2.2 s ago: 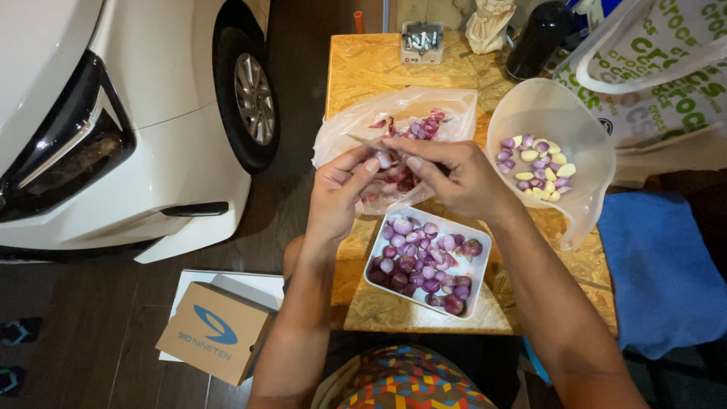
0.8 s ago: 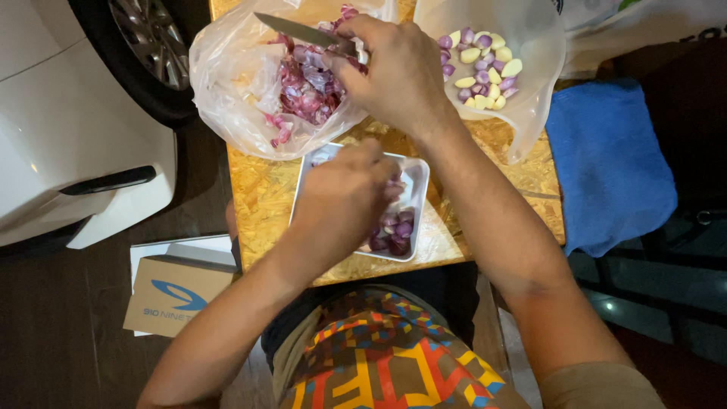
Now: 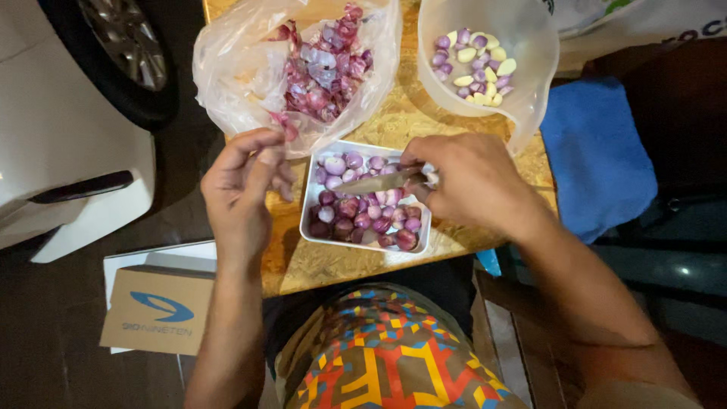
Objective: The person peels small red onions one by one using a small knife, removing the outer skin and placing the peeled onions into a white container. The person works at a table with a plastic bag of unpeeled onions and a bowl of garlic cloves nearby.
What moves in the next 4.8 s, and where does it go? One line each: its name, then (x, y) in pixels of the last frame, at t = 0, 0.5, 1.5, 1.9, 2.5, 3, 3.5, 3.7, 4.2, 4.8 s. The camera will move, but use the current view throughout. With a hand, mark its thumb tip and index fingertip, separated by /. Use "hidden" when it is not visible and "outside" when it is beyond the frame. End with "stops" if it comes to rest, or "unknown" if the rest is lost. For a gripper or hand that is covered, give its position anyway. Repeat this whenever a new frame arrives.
small knife: (395, 181) (380, 185) (336, 3) (300, 53) (297, 59) (305, 67) (311, 69) (308, 69) (312, 81) (317, 74)
small red onion: hidden hidden (256, 36) (284, 63) (280, 43) (289, 48) (297, 53) (297, 55) (301, 65) (302, 62)
left hand: (271, 152)/(278, 136) (259, 161)/(265, 147) (235, 40)/(235, 7) (261, 39)/(279, 30) (269, 61)/(283, 36) (279, 63)/(296, 39) (281, 73)/(302, 46) (280, 73)/(301, 44) (289, 77)/(311, 49) (291, 78)/(308, 50)
right hand: (414, 187)/(409, 166) (410, 193)/(397, 172) (332, 37)/(346, 22) (319, 76)/(299, 4) (316, 77)/(290, 10) (327, 84)/(299, 24) (334, 83)/(302, 24) (331, 86)/(296, 21) (335, 97)/(302, 29) (335, 91)/(307, 34)

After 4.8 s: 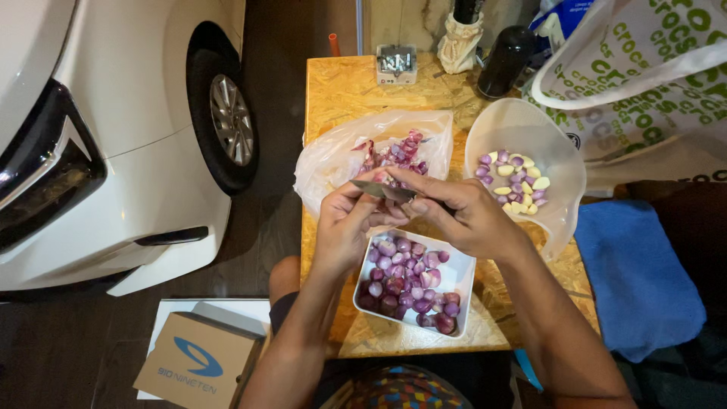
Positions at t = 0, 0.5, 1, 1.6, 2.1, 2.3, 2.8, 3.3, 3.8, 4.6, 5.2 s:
small knife: (399, 194) (390, 194) (401, 181) (411, 147) (392, 156) (371, 170) (374, 168) (383, 157) (380, 158) (395, 146) (364, 179)
small red onion: (383, 181) (382, 184) (381, 181) (369, 174) (367, 163) (363, 166) (367, 167) (367, 163) (361, 164) (348, 167) (350, 165)
left hand: (374, 191)/(388, 172) (372, 197)/(384, 176) (365, 187)/(386, 171) (361, 184)/(369, 161) (357, 175)/(359, 153) (359, 179)/(359, 159) (365, 180)/(365, 159) (359, 172)/(366, 153) (362, 174)/(362, 152) (332, 165)/(350, 148) (328, 161)/(356, 158)
right hand: (411, 207)/(396, 167) (405, 212)/(391, 175) (412, 188)/(393, 167) (428, 155)/(406, 144) (393, 173)/(385, 134) (391, 181)/(373, 148) (390, 181)/(370, 155) (403, 162)/(380, 155) (402, 165)/(377, 162) (413, 153)/(393, 146) (374, 191)/(355, 154)

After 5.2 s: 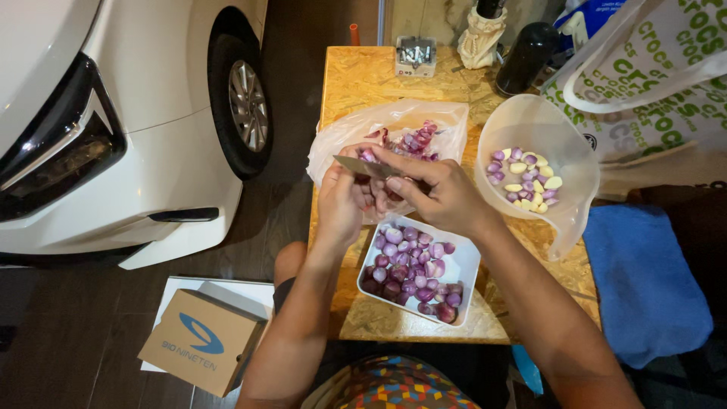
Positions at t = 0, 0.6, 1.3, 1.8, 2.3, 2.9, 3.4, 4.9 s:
small knife: (382, 172) (394, 159) (410, 142) (429, 126) (417, 136) (408, 143) (395, 159) (416, 148)
small red onion: (368, 158) (371, 159) (375, 164) (385, 147) (382, 149) (376, 144) (378, 145) (381, 151)
left hand: (347, 153)/(374, 151) (362, 158)/(376, 147) (364, 163)/(377, 152) (391, 157)/(390, 142) (370, 150)/(382, 132) (361, 141)/(382, 139) (361, 144)/(382, 156) (380, 161)/(384, 135)
right hand: (391, 185)/(375, 146) (399, 169)/(383, 151) (427, 150)/(405, 145) (442, 132)/(419, 128) (429, 145)/(409, 134) (416, 156)/(401, 139) (404, 173)/(389, 136) (420, 168)/(407, 125)

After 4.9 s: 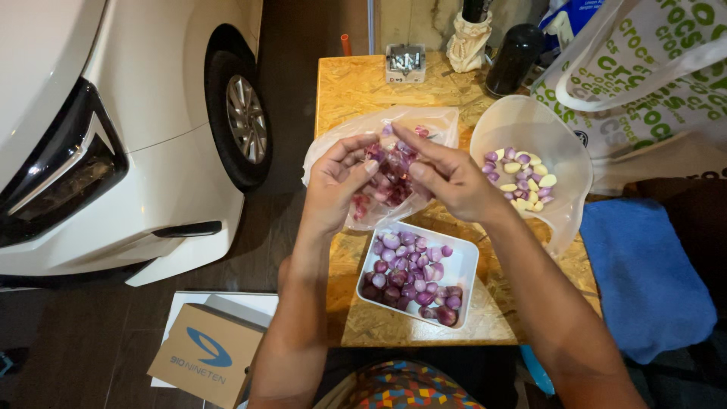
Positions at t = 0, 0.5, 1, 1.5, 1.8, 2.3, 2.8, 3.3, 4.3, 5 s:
small knife: (407, 151) (387, 156) (401, 148) (399, 147) (412, 143) (380, 164) (401, 158) (414, 143) (417, 131) (392, 163)
small red onion: (373, 156) (377, 155) (364, 151) (358, 144) (358, 146) (369, 147) (376, 157) (372, 153) (385, 163) (373, 158)
left hand: (372, 165)/(376, 140) (375, 163)/(380, 142) (354, 152)/(373, 136) (344, 142)/(362, 127) (347, 147)/(366, 133) (356, 156)/(366, 141) (362, 157)/(377, 143) (359, 154)/(372, 149) (374, 156)/(384, 154) (366, 154)/(382, 154)
right hand: (411, 170)/(397, 129) (405, 171)/(391, 143) (417, 156)/(393, 144) (413, 160)/(393, 142) (408, 161)/(405, 153) (397, 181)/(384, 135) (407, 170)/(390, 144) (415, 159)/(405, 131) (404, 148)/(397, 149) (408, 178)/(392, 144)

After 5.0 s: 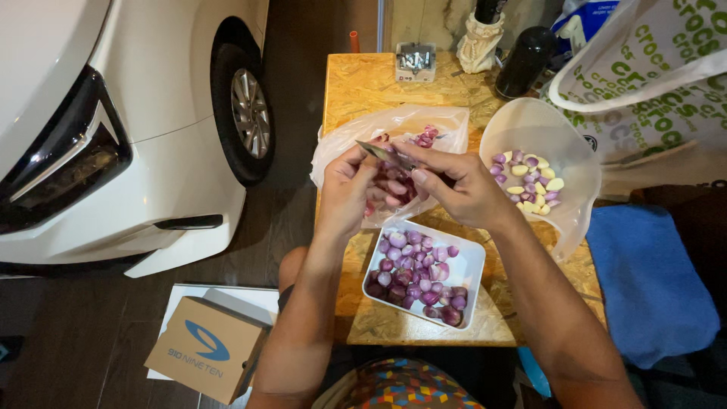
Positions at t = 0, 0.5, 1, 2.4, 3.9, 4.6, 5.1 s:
small knife: (400, 161) (399, 162) (392, 156) (404, 150) (413, 156) (427, 151) (394, 168)
small red onion: hidden hidden hidden hidden (421, 165) (403, 166) (386, 152)
left hand: (374, 152)/(390, 153) (375, 153)/(393, 161) (376, 157)/(393, 148) (450, 281)/(465, 267) (379, 176)/(377, 156) (392, 175)/(399, 150) (381, 167)/(381, 141)
right hand: (416, 177)/(401, 143) (417, 178)/(400, 147) (411, 171)/(398, 147) (416, 160)/(416, 146) (417, 176)/(410, 147) (412, 171)/(407, 154) (407, 180)/(400, 138)

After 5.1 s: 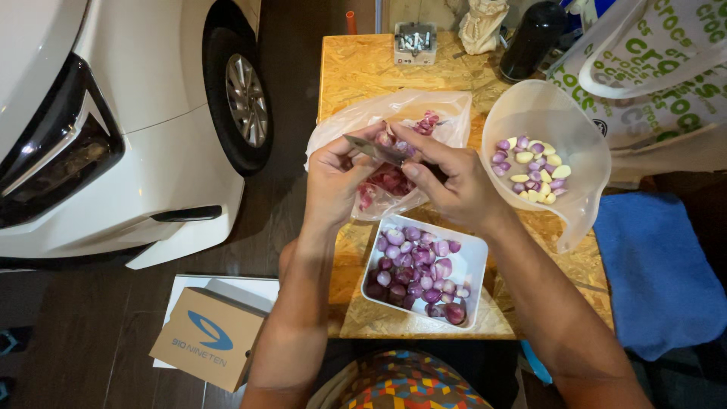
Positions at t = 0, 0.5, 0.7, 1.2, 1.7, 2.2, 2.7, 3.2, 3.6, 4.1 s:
small knife: (392, 157) (397, 158) (397, 157) (398, 147) (399, 155) (398, 150) (401, 156) (397, 148) (413, 139) (417, 134)
left hand: (378, 155)/(379, 128) (382, 160)/(387, 137) (383, 159)/(388, 139) (387, 157)/(396, 141) (383, 154)/(393, 135) (389, 156)/(395, 141) (389, 157)/(398, 142) (393, 159)/(399, 140) (379, 148)/(392, 131) (376, 141)/(388, 124)
right hand: (405, 170)/(398, 126) (410, 173)/(397, 134) (408, 172)/(397, 134) (412, 164)/(407, 133) (415, 167)/(404, 128) (412, 165)/(403, 133) (417, 168)/(405, 129) (414, 165)/(404, 133) (434, 146)/(407, 145) (435, 140)/(415, 152)

